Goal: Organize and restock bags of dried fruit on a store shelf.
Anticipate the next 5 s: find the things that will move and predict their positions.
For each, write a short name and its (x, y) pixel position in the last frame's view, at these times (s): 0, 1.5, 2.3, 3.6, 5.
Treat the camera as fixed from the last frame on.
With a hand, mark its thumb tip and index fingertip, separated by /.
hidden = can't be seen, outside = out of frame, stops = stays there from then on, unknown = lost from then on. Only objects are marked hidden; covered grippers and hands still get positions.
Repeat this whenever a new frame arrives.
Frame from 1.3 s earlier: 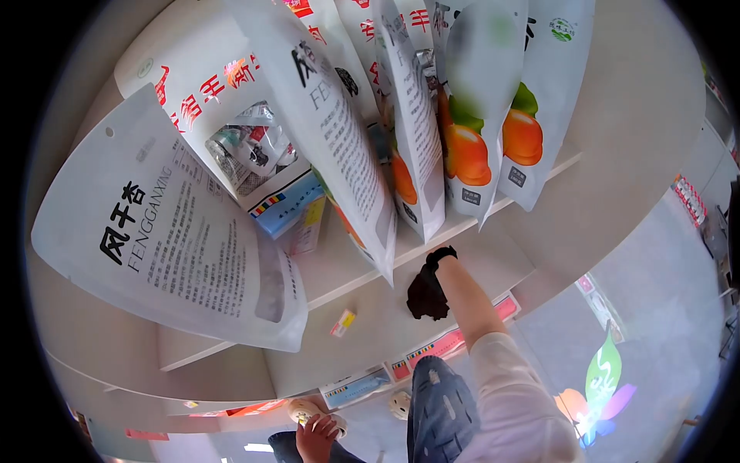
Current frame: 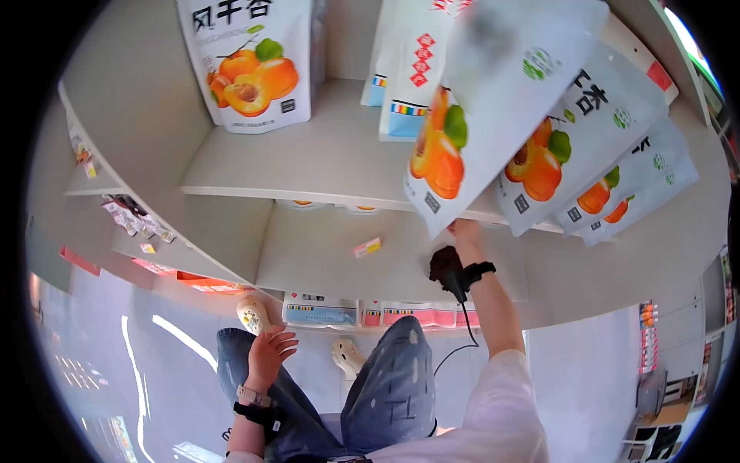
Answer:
white dried apricot pouch: (491, 116) (491, 116) (307, 246) (315, 200) (312, 210)
left hand: (262, 332)/(283, 330) (269, 341)/(290, 340) (244, 352)/(262, 348) (242, 343)/(256, 343) (251, 345)/(266, 342)
right hand: (455, 207)/(455, 207) (401, 306)/(430, 272) (414, 319)/(402, 263) (345, 181)/(352, 180) (358, 282)/(354, 259)

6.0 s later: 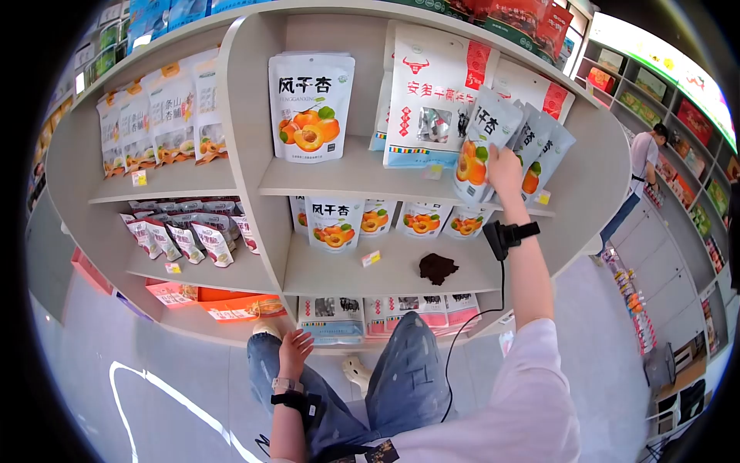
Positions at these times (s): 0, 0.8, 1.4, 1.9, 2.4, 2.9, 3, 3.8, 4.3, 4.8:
white dried apricot pouch: (334, 223) (334, 223) (334, 223) (334, 223) (334, 223) (323, 223) stops
white dried apricot pouch: (482, 145) (403, 254) (387, 231) (386, 228) (387, 226) (387, 226) (387, 226) (379, 227) (375, 229) (369, 229)
right hand: (491, 146)/(497, 154) (432, 243)/(437, 250) (409, 217)/(410, 220) (390, 244)/(395, 238) (354, 234)/(361, 223) (342, 234)/(352, 223) (339, 235)/(348, 224) (405, 219)/(403, 219) (401, 215)/(398, 219) (395, 213)/(393, 214)

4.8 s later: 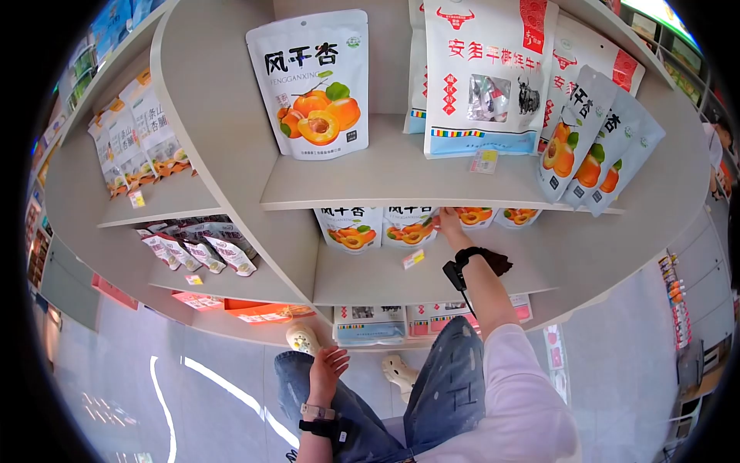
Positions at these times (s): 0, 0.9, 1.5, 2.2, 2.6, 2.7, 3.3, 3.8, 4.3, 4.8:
white dried apricot pouch: (570, 135) (573, 132) (547, 298) (470, 226) (464, 233) (465, 232) (483, 226) stops
white dried apricot pouch: (601, 150) (601, 150) (601, 150) (601, 150) (601, 150) (601, 150) (601, 150) (602, 144) (608, 263) (538, 234)
right hand: (440, 205)/(437, 206) (588, 157)/(601, 161) (593, 288)/(587, 301) (500, 216)/(498, 217) (492, 220)/(490, 221) (493, 221)/(491, 222) (534, 231)/(537, 229) (606, 159)/(611, 164) (624, 258)/(617, 266) (554, 235)/(549, 244)

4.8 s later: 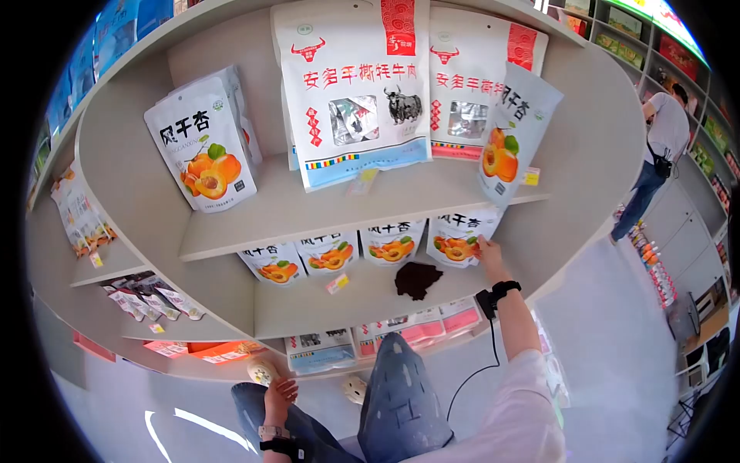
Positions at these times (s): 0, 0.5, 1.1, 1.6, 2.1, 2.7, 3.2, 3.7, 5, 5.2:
white dried apricot pouch: (461, 237) (442, 241) (451, 239) (453, 229) stops
white dried apricot pouch: (515, 134) (515, 134) (515, 134) (515, 134) (515, 134) (515, 134) (515, 134) (515, 134) (435, 311) (391, 279)
right hand: (478, 235)/(476, 245) (462, 228)/(459, 236) (472, 225)/(472, 234) (435, 251)/(438, 242) (422, 229)/(420, 231) (358, 249)/(358, 237) (359, 236)/(359, 235) (365, 241)/(365, 240) (451, 303)/(447, 301) (409, 282)/(405, 279)

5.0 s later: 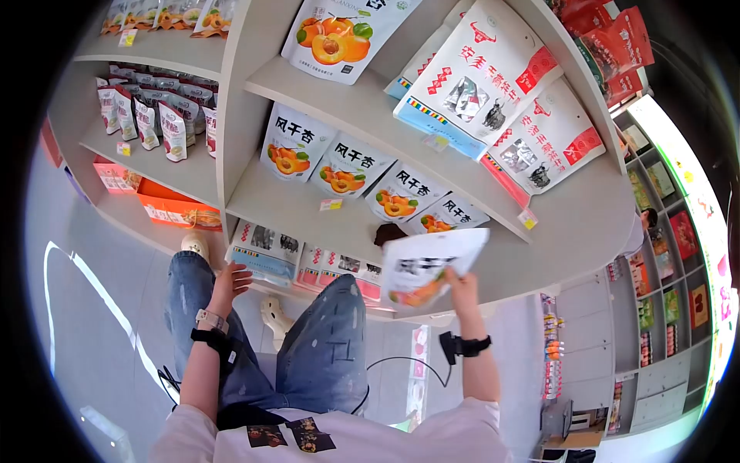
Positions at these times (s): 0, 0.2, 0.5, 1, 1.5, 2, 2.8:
white dried apricot pouch: (430, 269) (397, 226) (385, 199) (381, 204) (387, 55) (344, 22) (341, 15)
right hand: (448, 268)/(443, 266) (413, 236)/(408, 233) (400, 209)/(400, 208) (394, 218)/(392, 221) (432, 92)/(420, 99) (333, 84)/(340, 76) (342, 76)/(355, 71)

